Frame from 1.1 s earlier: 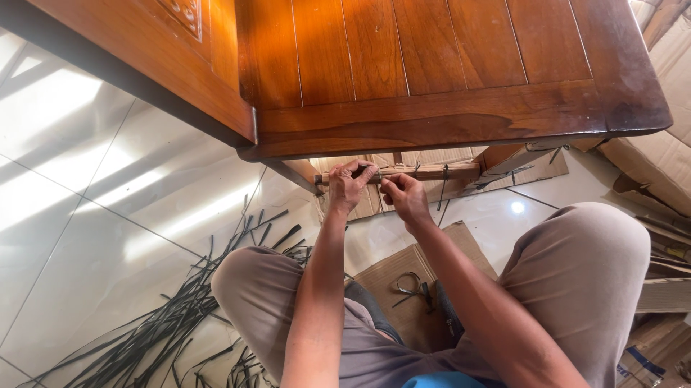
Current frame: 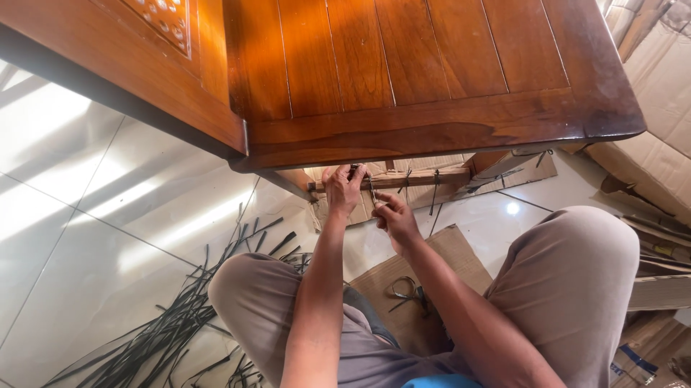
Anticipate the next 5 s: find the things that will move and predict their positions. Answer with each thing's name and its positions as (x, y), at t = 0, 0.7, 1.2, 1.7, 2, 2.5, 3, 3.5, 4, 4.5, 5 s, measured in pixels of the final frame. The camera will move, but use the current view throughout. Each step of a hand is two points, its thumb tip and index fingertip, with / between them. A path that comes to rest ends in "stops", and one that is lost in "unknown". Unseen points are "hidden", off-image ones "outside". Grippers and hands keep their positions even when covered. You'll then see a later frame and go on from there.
left hand: (367, 165)/(367, 167) (369, 176)/(367, 178) (364, 184)/(366, 177) (366, 184)/(366, 180) (367, 184)/(367, 180) (367, 181)/(368, 179) (365, 181)/(367, 178) (370, 183)/(368, 181) (369, 183)/(369, 182) (366, 182)/(366, 181) (366, 177)/(365, 175)
right hand: (378, 205)/(374, 193) (369, 188)/(367, 181) (372, 185)/(374, 180) (373, 181)/(380, 176) (372, 180)/(375, 177) (372, 184)/(371, 181) (373, 187)/(372, 182) (373, 185)/(373, 182) (373, 187)/(373, 183) (372, 186)/(373, 183) (377, 197)/(379, 195)

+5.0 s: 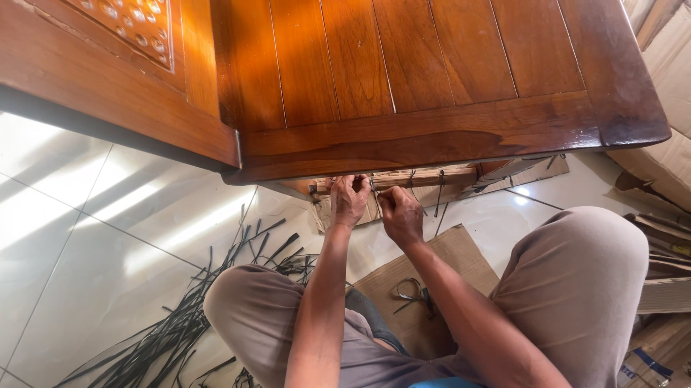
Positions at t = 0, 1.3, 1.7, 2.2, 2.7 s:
left hand: (368, 180)/(367, 177) (367, 175)/(364, 178) (362, 175)/(363, 174) (329, 162)/(329, 162) (287, 198)/(277, 219)
right hand: (379, 200)/(381, 198) (371, 212)/(373, 214) (379, 235)/(379, 232) (514, 170)/(523, 174) (522, 159)/(572, 154)

